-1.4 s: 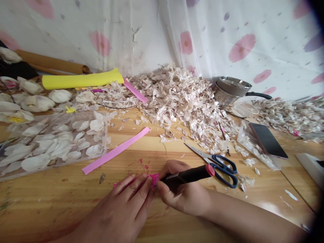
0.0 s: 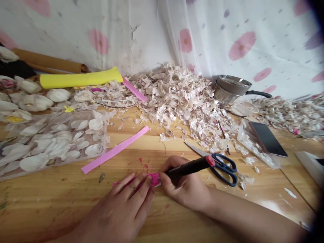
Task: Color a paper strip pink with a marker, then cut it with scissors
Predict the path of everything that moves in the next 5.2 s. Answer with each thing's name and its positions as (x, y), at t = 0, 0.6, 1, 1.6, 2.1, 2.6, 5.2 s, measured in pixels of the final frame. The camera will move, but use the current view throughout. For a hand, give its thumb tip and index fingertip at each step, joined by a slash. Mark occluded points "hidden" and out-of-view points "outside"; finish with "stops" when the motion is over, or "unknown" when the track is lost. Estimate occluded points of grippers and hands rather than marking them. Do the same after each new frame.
black marker with pink end: (189, 168) (192, 168) (198, 170) (196, 178) (195, 179) (195, 163) (172, 212)
left hand: (141, 206)/(153, 191) (139, 205)/(154, 189) (135, 204)/(154, 189) (140, 205)/(154, 190) (145, 206)/(154, 188) (140, 201)/(148, 189) unknown
right hand: (162, 175)/(165, 179) (161, 175)/(165, 181) (165, 171)/(168, 177) (160, 174)/(165, 180) (160, 175)/(164, 180) (165, 165)/(167, 169) (150, 199)/(150, 198)

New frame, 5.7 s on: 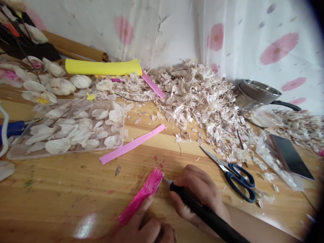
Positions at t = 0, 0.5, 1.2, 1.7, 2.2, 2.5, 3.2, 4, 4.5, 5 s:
black marker with pink end: (205, 214) (208, 214) (205, 215) (217, 207) (208, 211) (208, 212) (209, 209) (205, 207) (211, 214) (210, 210)
short paper strip colored bright pink: hidden hidden (152, 182) (151, 185) (154, 176) (154, 175) (154, 175) (154, 175) (153, 177) (153, 178)
right hand: (172, 193)/(173, 196) (174, 187)/(174, 191) (174, 190)/(175, 193) (178, 185)/(182, 187) (171, 194)/(174, 194) (173, 188)/(175, 189) (172, 184)/(174, 184) (173, 184)/(174, 184) (173, 193)/(175, 192) (173, 191)/(175, 192)

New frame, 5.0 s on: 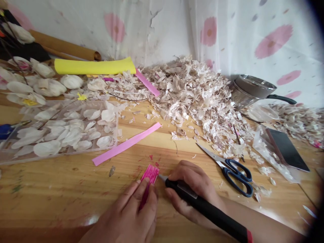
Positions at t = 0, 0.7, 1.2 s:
black marker with pink end: (205, 207) (204, 205) (197, 196)
right hand: (168, 190)/(170, 190) (166, 189)/(167, 187) (164, 183)/(164, 177)

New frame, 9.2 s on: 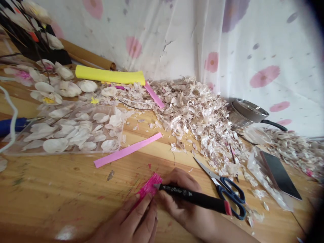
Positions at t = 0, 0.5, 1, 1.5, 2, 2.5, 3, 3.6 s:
black marker with pink end: (194, 197) (198, 193) (197, 190) (197, 193) (198, 197) (196, 185) (190, 202) (195, 194)
right hand: (162, 188)/(162, 191) (167, 187)/(169, 193) (168, 186)/(170, 191) (163, 192)/(165, 194) (165, 184)/(165, 188) (167, 181)/(168, 184) (158, 192)/(158, 192) (163, 183)/(163, 185)

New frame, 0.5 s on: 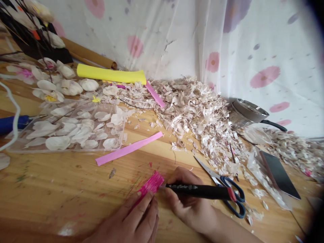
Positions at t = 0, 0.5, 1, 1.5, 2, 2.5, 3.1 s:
black marker with pink end: (198, 191) (198, 188) (198, 191) (199, 195) (197, 184) (191, 200) (195, 192)
right hand: (168, 185)/(170, 191) (169, 184)/(171, 190) (164, 190)/(166, 192) (166, 182)/(166, 186) (168, 180)/(169, 182) (159, 190)/(159, 190) (164, 181)/(164, 183)

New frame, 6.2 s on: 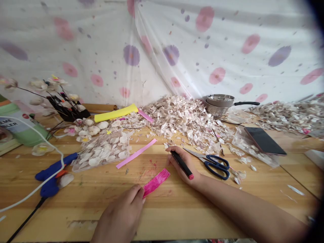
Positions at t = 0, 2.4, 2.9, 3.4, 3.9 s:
black marker with pink end: (182, 164) (181, 194) (174, 207) (179, 193) (191, 176)
right hand: (169, 156)/(167, 153) (163, 182)/(161, 186) (159, 186)/(157, 188) (163, 182)/(161, 185) (171, 171)/(170, 178)

